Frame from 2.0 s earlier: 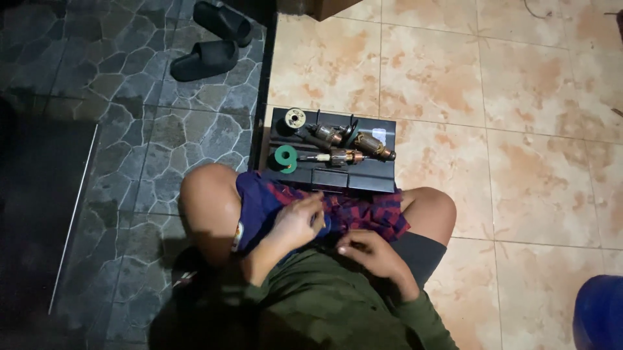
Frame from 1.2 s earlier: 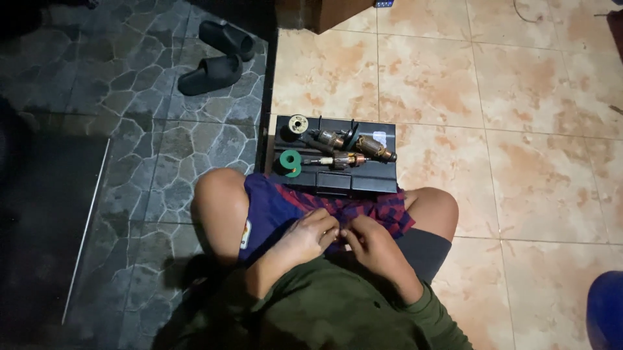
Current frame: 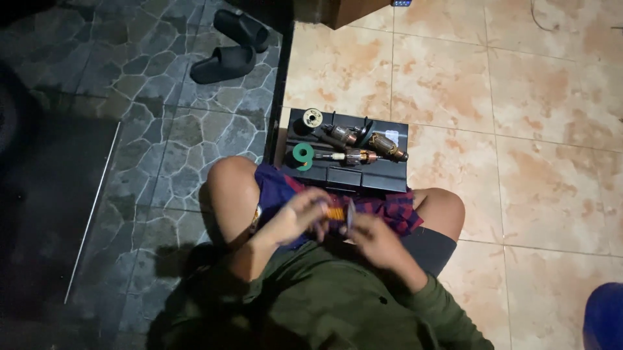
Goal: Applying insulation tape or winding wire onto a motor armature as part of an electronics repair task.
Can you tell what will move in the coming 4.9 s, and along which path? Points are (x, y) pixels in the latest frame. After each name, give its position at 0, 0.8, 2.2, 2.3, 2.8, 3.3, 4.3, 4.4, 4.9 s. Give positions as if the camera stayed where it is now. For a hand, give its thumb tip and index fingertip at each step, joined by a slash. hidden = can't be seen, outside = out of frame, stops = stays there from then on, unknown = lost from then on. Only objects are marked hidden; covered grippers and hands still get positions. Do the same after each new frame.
spool of copper wire: (334, 213) (328, 209) (334, 225) (332, 229) (328, 192) (331, 234) (317, 182) (325, 191) (332, 221)
left hand: (325, 210)/(328, 204) (326, 221)/(322, 213) (327, 213)/(326, 208) (327, 221)/(325, 213) (321, 193)/(319, 190) (325, 227)/(324, 218) (317, 190)/(307, 189) (321, 197)/(312, 195) (332, 232)/(338, 212)
right hand: (346, 227)/(344, 234) (347, 227)/(343, 229) (352, 228)/(346, 227) (353, 216)/(349, 217) (342, 219)/(339, 214) (348, 216)/(344, 216) (340, 212)/(336, 210) (339, 214)/(335, 212) (344, 201)/(343, 193)

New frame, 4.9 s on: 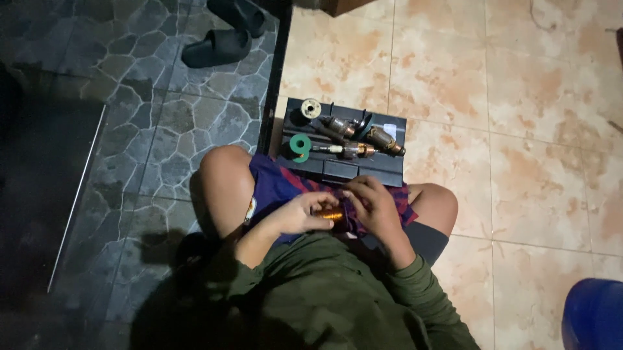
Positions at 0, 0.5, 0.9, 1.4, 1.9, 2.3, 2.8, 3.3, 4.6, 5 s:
left hand: (331, 225)/(338, 206) (334, 204)/(335, 212) (337, 200)/(343, 203) (341, 204)/(347, 209) (338, 206)/(343, 213) (338, 208)/(341, 214) (332, 203)/(335, 213) stops
right hand: (345, 195)/(344, 187) (355, 203)/(358, 195) (351, 208)/(351, 204) (367, 185)/(361, 191) (359, 196)/(358, 200) (368, 182)/(365, 185) (372, 188)/(370, 171) (362, 200)/(361, 197) (367, 194)/(364, 193) (370, 196)/(365, 198)

